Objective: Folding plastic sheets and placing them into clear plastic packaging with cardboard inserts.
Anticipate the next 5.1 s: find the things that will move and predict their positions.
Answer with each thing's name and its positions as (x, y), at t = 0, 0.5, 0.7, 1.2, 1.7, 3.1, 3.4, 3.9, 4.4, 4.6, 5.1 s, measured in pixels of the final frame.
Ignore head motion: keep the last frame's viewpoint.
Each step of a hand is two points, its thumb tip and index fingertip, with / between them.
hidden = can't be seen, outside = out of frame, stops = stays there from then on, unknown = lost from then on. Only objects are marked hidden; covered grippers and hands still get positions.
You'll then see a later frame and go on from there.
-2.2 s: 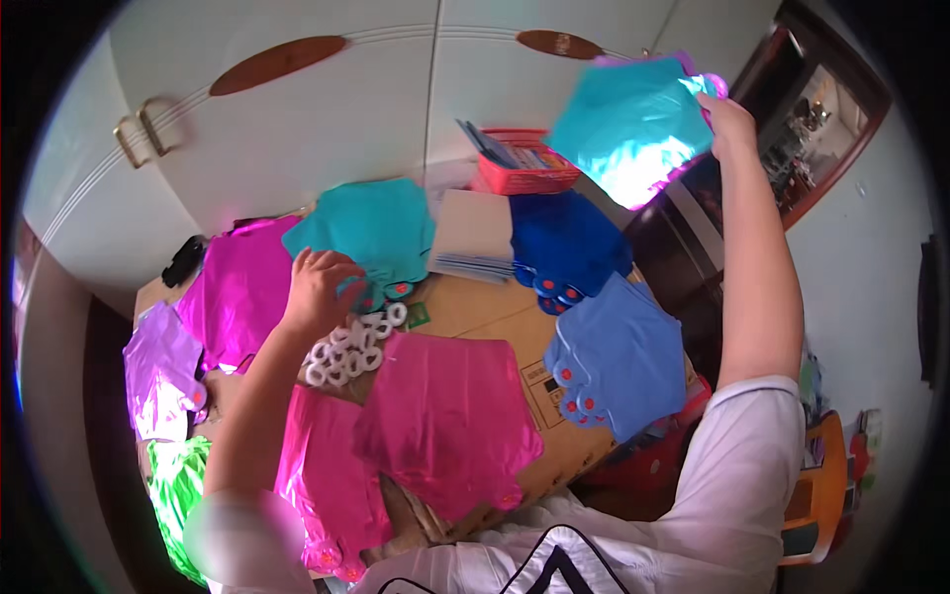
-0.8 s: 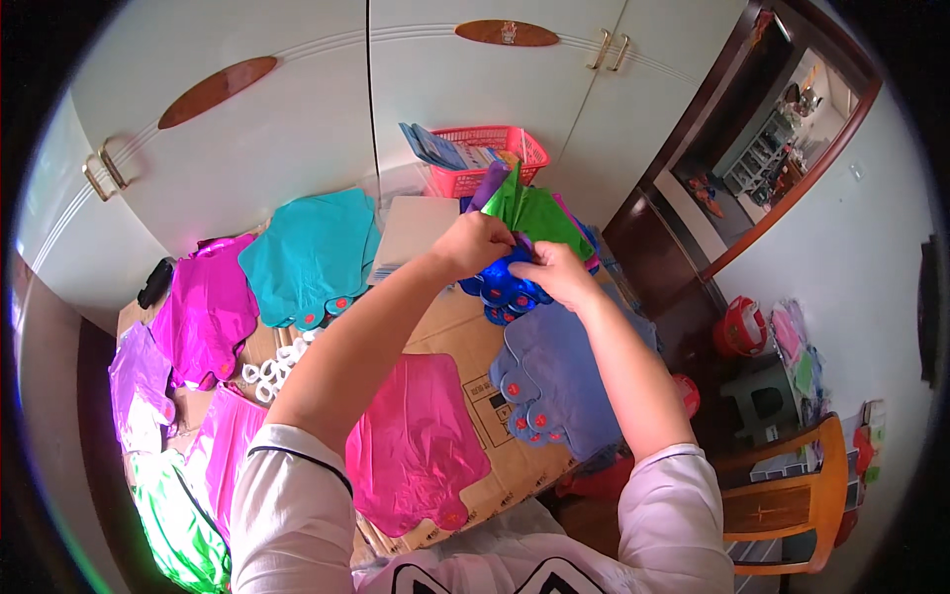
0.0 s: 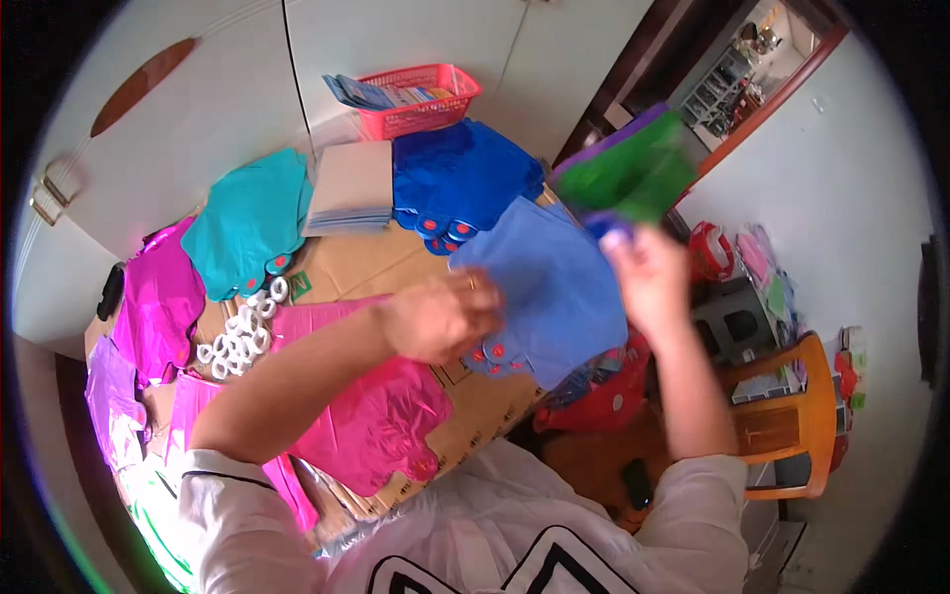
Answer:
stack of multicolored foil sheets: (626, 171) (565, 276) (561, 277) (557, 274) (719, 263) (375, 464) (376, 450) (408, 463) (406, 459) (411, 456) (405, 449)
left hand: (471, 338)/(492, 321) (476, 346)/(490, 337) (487, 342)/(496, 330) (511, 318)/(517, 306) (506, 323)/(516, 300) (394, 542)/(448, 494) (430, 505)/(450, 502) (433, 553)/(462, 526) (446, 533)/(454, 534) (453, 533)/(461, 529) (458, 523)/(467, 520)
right hand: (609, 234)/(624, 258) (536, 311)/(548, 323) (533, 315)/(548, 326) (518, 321)/(538, 318) (771, 263)/(768, 255) (459, 549)/(429, 518) (461, 545)/(446, 520) (479, 463)/(465, 436) (469, 403)/(453, 382) (392, 350)/(402, 350) (357, 327)/(374, 320)

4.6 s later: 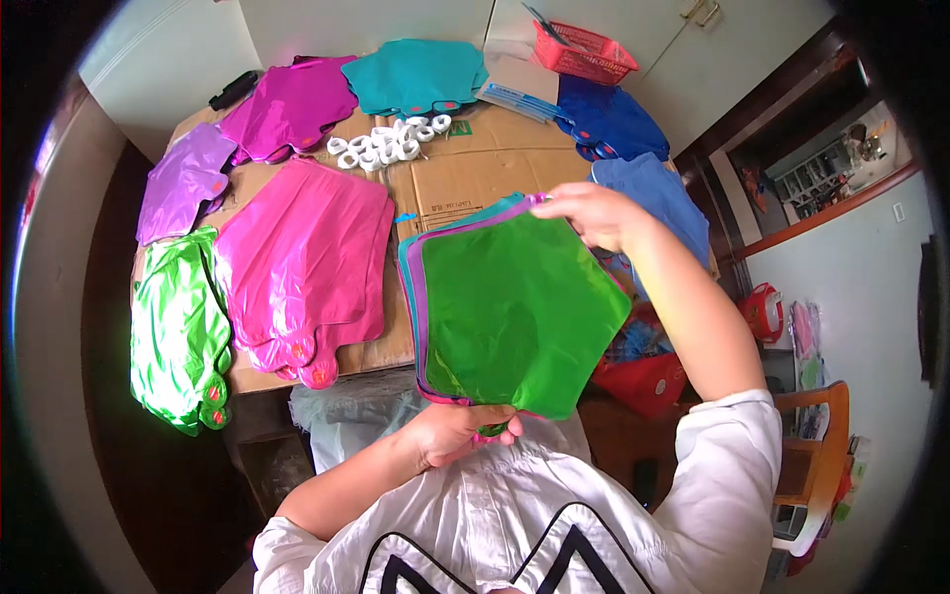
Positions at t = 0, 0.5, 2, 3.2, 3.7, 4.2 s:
stack of multicolored foil sheets: (508, 306) (497, 306) (519, 277) (514, 269) (519, 269) (518, 278)
left hand: (511, 408)/(521, 409) (523, 397)/(531, 399) (522, 363)/(525, 380) (516, 349)/(517, 360) (520, 360)/(514, 368) (471, 332)/(456, 336)
right hand: (535, 201)/(531, 216) (494, 186)/(508, 191) (527, 190)/(508, 180) (524, 251)/(523, 244) stops

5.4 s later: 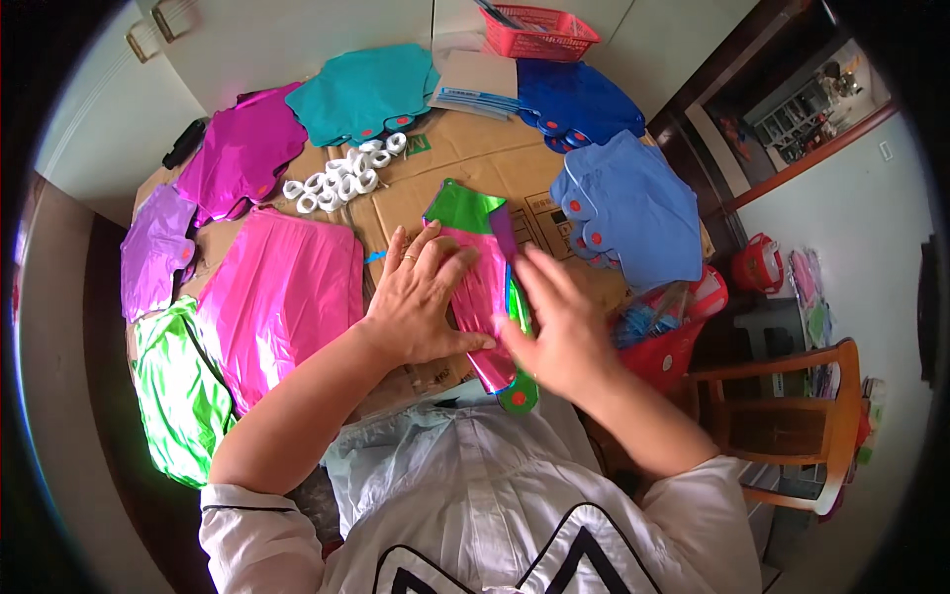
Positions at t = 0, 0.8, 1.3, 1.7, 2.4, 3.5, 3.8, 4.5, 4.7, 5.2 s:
stack of multicolored foil sheets: (481, 285) (502, 287) (503, 289) (502, 288) (474, 273) (483, 293) (483, 292) (481, 314) (505, 413) (492, 418)
left hand: (483, 342)/(467, 241) (487, 348)/(448, 216) (491, 345)/(466, 239) (491, 345)/(461, 229) (464, 317)/(461, 228) (489, 362)/(470, 256) (489, 361)/(472, 242) (475, 353)/(488, 345) (477, 399)/(495, 384) (459, 410)/(481, 371)
right hand: (506, 315)/(526, 259) (540, 313)/(544, 279) (548, 325)/(556, 292) (545, 263)/(552, 250) (444, 330)/(479, 261) (562, 368)/(550, 344) (485, 268)/(501, 263) (509, 356)/(502, 355) (522, 382)/(510, 383) (549, 350)/(527, 378)

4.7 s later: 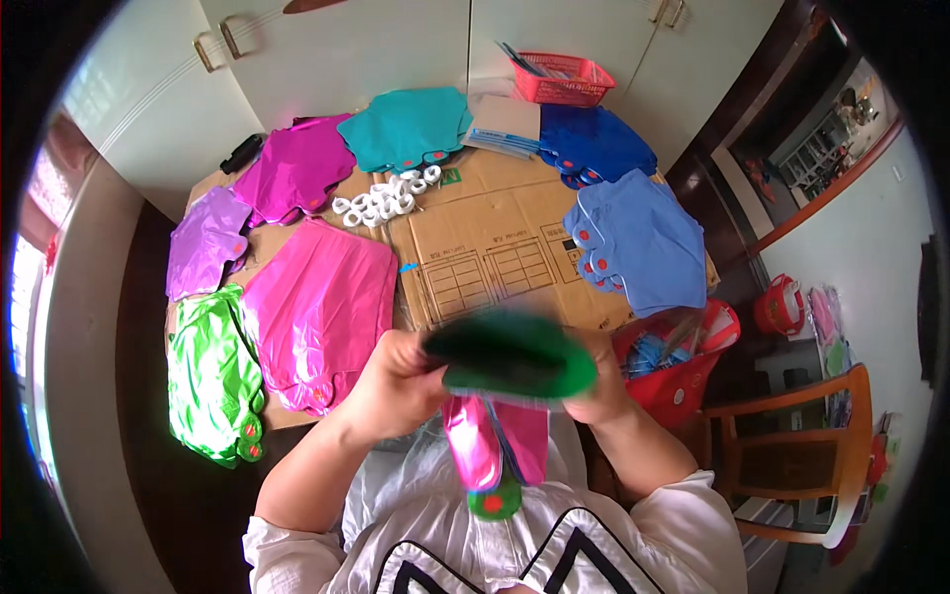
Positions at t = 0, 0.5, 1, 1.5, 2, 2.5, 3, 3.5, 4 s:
stack of multicolored foil sheets: (502, 389) (493, 402) (489, 363) (481, 378) (493, 444) (497, 395) (510, 331) (578, 234) (626, 234)
left hand: (478, 372)/(494, 361) (464, 389)/(488, 363) (425, 342)/(446, 347) (456, 375)/(464, 387) (436, 414)/(459, 425) (444, 367)/(478, 350) (463, 333)/(476, 329) (474, 189)/(481, 184) (488, 143)/(492, 144)
right hand: (519, 366)/(508, 365) (546, 347)/(524, 366) (524, 357)/(509, 339) (508, 358)/(516, 373) (547, 417)/(522, 410) (523, 381)/(502, 350) (519, 357)/(503, 333) (582, 250)/(578, 242) (628, 248)/(624, 232)

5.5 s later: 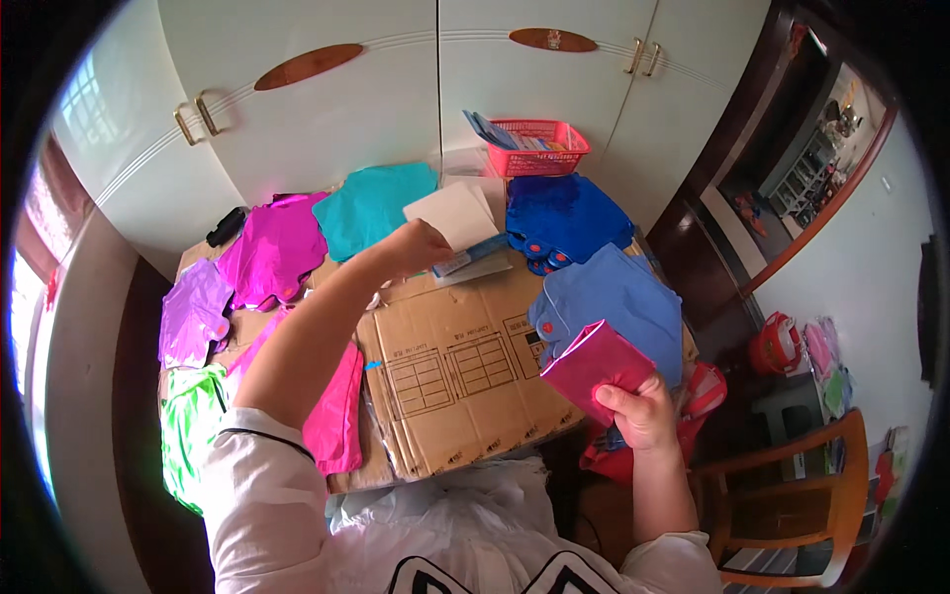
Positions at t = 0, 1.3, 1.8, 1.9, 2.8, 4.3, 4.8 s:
stack of multicolored foil sheets: (597, 371) (453, 471) (451, 462) (438, 445) (445, 472) (441, 456) (433, 542)
cardboard insert with blue barcode flap: (454, 220) (452, 425) (465, 430) (473, 429) (468, 436) (463, 430) (464, 526)
left hand: (450, 257)/(444, 257) (442, 497)/(452, 484) (445, 483)/(450, 476) (444, 483)/(449, 476) (441, 484)/(448, 476) (443, 486)/(452, 474) (406, 540)/(418, 533)
right hand: (601, 391)/(598, 371) (459, 483)/(455, 479) (465, 489)/(454, 461) (449, 510)/(417, 470) (452, 504)/(431, 447) (459, 507)/(420, 458) (500, 363)/(491, 353)

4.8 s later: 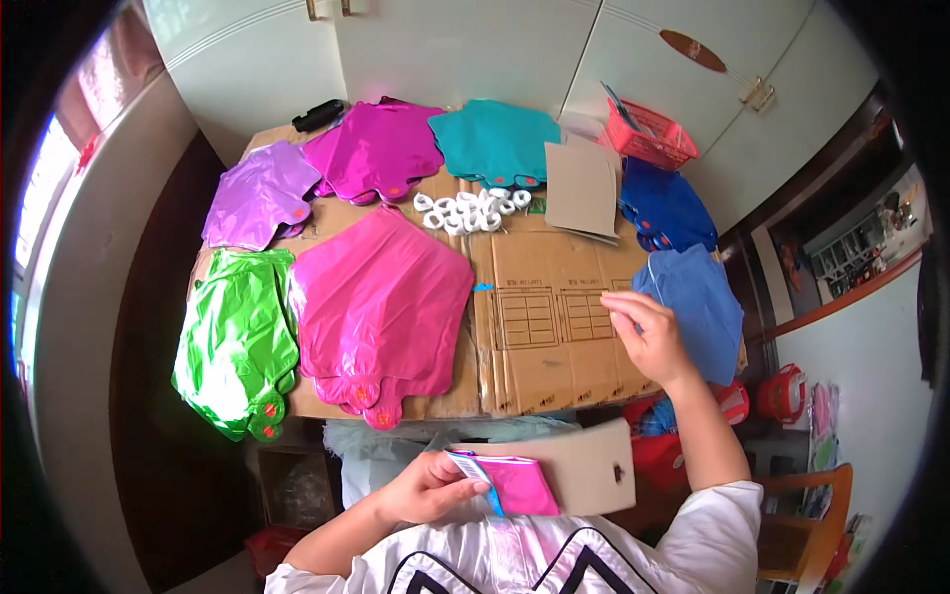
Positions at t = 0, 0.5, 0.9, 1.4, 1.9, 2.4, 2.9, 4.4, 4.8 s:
stack of multicolored foil sheets: (512, 486) (503, 425) (512, 444) (510, 448) (505, 426) (501, 414) (496, 415) (486, 426) (496, 420)
cardboard insert with blue barcode flap: (555, 471) (517, 404) (524, 408) (520, 405) (511, 387) (505, 385) (513, 400) (504, 406) (514, 399)
small white ribbon coil: hidden (528, 236) (538, 420) hidden hidden hidden hidden hidden hidden
clear plastic packaging bag: hidden hidden hidden (588, 129) (588, 129) (588, 129) (588, 129) (580, 134) (571, 150)
left hand: (482, 480)/(497, 474) (476, 441)/(488, 430) (486, 451)/(502, 437) (486, 456)/(497, 449) (482, 441)/(491, 437) (477, 432)/(482, 431) (480, 431)/(478, 432) (467, 444)/(468, 433) (477, 432)/(481, 436)
right hand: (614, 316)/(607, 304) (533, 247)/(538, 241) (548, 424)/(543, 416) (526, 445)/(514, 441) (527, 415)/(516, 412) (511, 412)/(527, 422) (526, 339)/(545, 310) (576, 137)/(586, 139) (572, 137)/(574, 139)

